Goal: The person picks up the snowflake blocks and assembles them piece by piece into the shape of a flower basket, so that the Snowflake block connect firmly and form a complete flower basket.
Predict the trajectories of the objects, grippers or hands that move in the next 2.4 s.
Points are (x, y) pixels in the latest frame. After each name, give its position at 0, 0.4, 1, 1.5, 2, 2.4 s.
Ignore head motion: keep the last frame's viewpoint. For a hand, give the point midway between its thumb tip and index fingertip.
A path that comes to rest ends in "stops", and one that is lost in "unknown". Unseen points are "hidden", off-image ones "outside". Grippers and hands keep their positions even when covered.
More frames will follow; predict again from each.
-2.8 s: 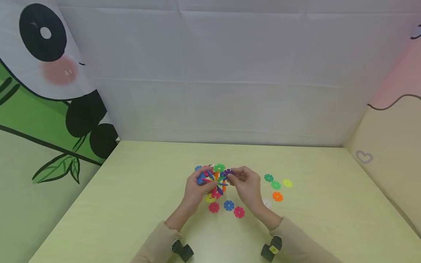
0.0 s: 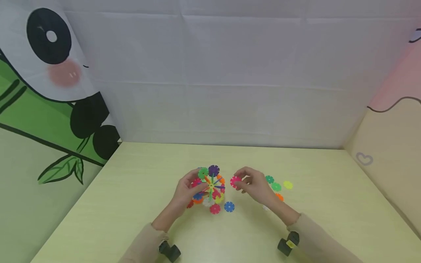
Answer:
multicolored snowflake block basket assembly: (210, 187) (216, 187) (218, 186) (219, 187) (222, 188) (221, 196)
purple snowflake block: (214, 170) (220, 172) (223, 171) (223, 171) (222, 173) (215, 182)
pink snowflake block: (235, 182) (232, 177) (231, 177) (230, 177) (230, 176) (225, 179)
white snowflake block: (208, 202) (215, 204) (216, 203) (215, 207) (210, 219) (210, 219)
left hand: (201, 177) (208, 177) (210, 175) (211, 176) (208, 176) (215, 183)
right hand: (228, 181) (225, 175) (224, 174) (224, 176) (224, 174) (219, 179)

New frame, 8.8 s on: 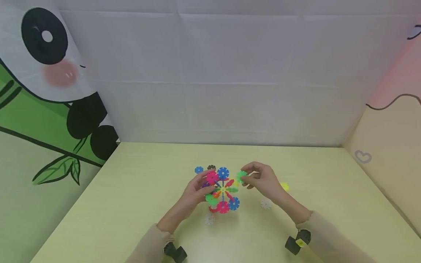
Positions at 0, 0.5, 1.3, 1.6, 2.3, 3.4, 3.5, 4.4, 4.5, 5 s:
multicolored snowflake block basket assembly: (222, 190) (223, 191) (217, 198) (218, 196) (219, 196) (205, 205) (203, 204) (217, 197) (218, 198) (215, 204)
purple snowflake block: (206, 186) (208, 187) (202, 196) (204, 195) (205, 195) (193, 215) (190, 214) (205, 209) (206, 209) (202, 214)
pink snowflake block: (212, 178) (214, 178) (210, 186) (212, 185) (213, 185) (193, 198) (191, 197) (203, 192) (203, 193) (201, 197)
blue snowflake block: (223, 173) (225, 175) (221, 181) (222, 180) (223, 180) (200, 189) (197, 189) (209, 183) (210, 183) (208, 188)
light green snowflake block: (241, 177) (237, 179) (230, 186) (231, 185) (229, 186) (209, 191) (207, 189) (220, 182) (221, 183) (218, 189)
orange snowflake block: (274, 207) (274, 207) (274, 207) (274, 207) (274, 207) (274, 207) (274, 207) (252, 195) (244, 196) (230, 194)
left hand: (209, 178) (211, 178) (211, 188) (212, 187) (213, 188) (197, 193) (195, 191) (205, 185) (206, 186) (204, 190)
right hand: (236, 175) (230, 177) (224, 183) (226, 183) (225, 184) (244, 197) (255, 202) (247, 192) (239, 191) (225, 189)

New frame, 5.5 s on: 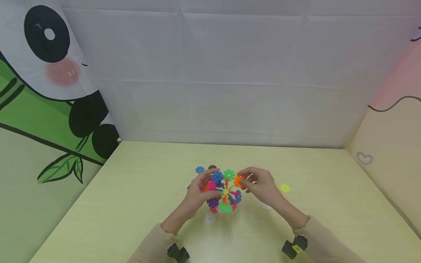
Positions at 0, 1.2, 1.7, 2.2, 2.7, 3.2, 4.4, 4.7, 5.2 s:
multicolored snowflake block basket assembly: (224, 192) (225, 192) (229, 188) (228, 193) (215, 189) (217, 189) (225, 189) (225, 187) (220, 193)
purple snowflake block: (212, 202) (216, 206) (221, 201) (221, 206) (209, 204) (211, 204) (220, 205) (222, 203) (216, 209)
pink snowflake block: (211, 186) (213, 188) (216, 186) (216, 192) (201, 189) (203, 189) (211, 190) (212, 190) (206, 195)
blue snowflake block: (218, 178) (219, 180) (221, 176) (220, 183) (205, 180) (206, 181) (215, 181) (215, 180) (210, 184)
light green snowflake block: (229, 175) (229, 176) (230, 171) (227, 176) (211, 173) (213, 174) (222, 174) (221, 172) (217, 177)
orange snowflake block: (239, 182) (236, 180) (239, 175) (236, 177) (224, 175) (225, 175) (233, 174) (233, 171) (228, 177)
white snowflake block: (266, 207) (266, 207) (266, 207) (266, 207) (266, 207) (268, 196) (242, 180) (241, 177) (233, 186)
right hand: (232, 179) (229, 180) (233, 174) (231, 176) (257, 195) (259, 197) (233, 179) (233, 177) (229, 184)

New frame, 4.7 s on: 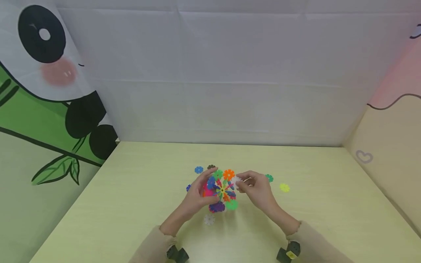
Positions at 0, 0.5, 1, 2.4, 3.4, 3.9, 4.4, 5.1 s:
multicolored snowflake block basket assembly: (222, 191) (217, 196) (221, 193) (210, 201) (220, 193) (222, 190) (220, 196) (220, 192)
purple snowflake block: (218, 207) (212, 214) (222, 209) (212, 217) (224, 210) (230, 205) (229, 211) (230, 205)
pink snowflake block: (208, 193) (202, 198) (212, 205) (200, 213) (211, 207) (217, 206) (218, 214) (220, 209)
blue snowflake block: (211, 183) (206, 188) (211, 189) (195, 197) (204, 192) (209, 192) (207, 200) (208, 196)
light green snowflake block: (218, 175) (214, 180) (216, 179) (200, 188) (207, 183) (209, 182) (206, 189) (207, 185)
orange snowflake block: (229, 175) (225, 180) (227, 176) (210, 184) (218, 176) (219, 174) (215, 179) (214, 176)
white snowflake block: (236, 182) (229, 190) (234, 185) (219, 190) (226, 181) (228, 178) (223, 183) (224, 177)
yellow snowflake block: hidden hidden hidden (283, 193) (238, 189) (236, 183) (232, 186) (231, 181)
left hand: (213, 183) (208, 188) (206, 185) (201, 188) (209, 182) (214, 181) (213, 188) (212, 185)
right hand: (230, 180) (226, 187) (228, 181) (276, 192) (231, 186) (229, 182) (227, 184) (226, 179)

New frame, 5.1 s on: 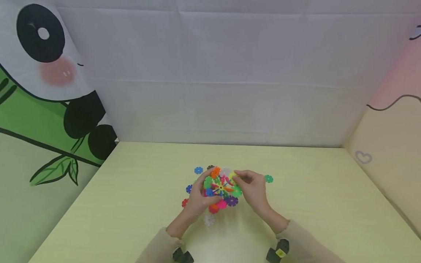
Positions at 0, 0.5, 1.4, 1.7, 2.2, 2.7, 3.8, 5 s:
multicolored snowflake block basket assembly: (221, 188) (221, 188) (219, 185) (218, 186) (217, 187) (219, 189) (223, 197) (220, 186)
purple snowflake block: (232, 201) (231, 200) (228, 197) (228, 198) (231, 192) hidden (230, 181) (217, 169)
pink snowflake block: (222, 205) (221, 204) (215, 198) (217, 199) (215, 195) (219, 190) (218, 182) (209, 174)
blue snowflake block: (209, 192) (209, 192) (205, 186) (206, 190) (207, 186) (211, 187) (208, 188) (203, 184)
left hand: (213, 182) (213, 181) (208, 176) (208, 181) (206, 178) (211, 180) (215, 181) (208, 173)
right hand: (226, 175) (226, 175) (226, 187) (228, 189) (228, 185) (227, 182) (223, 185) (227, 183)

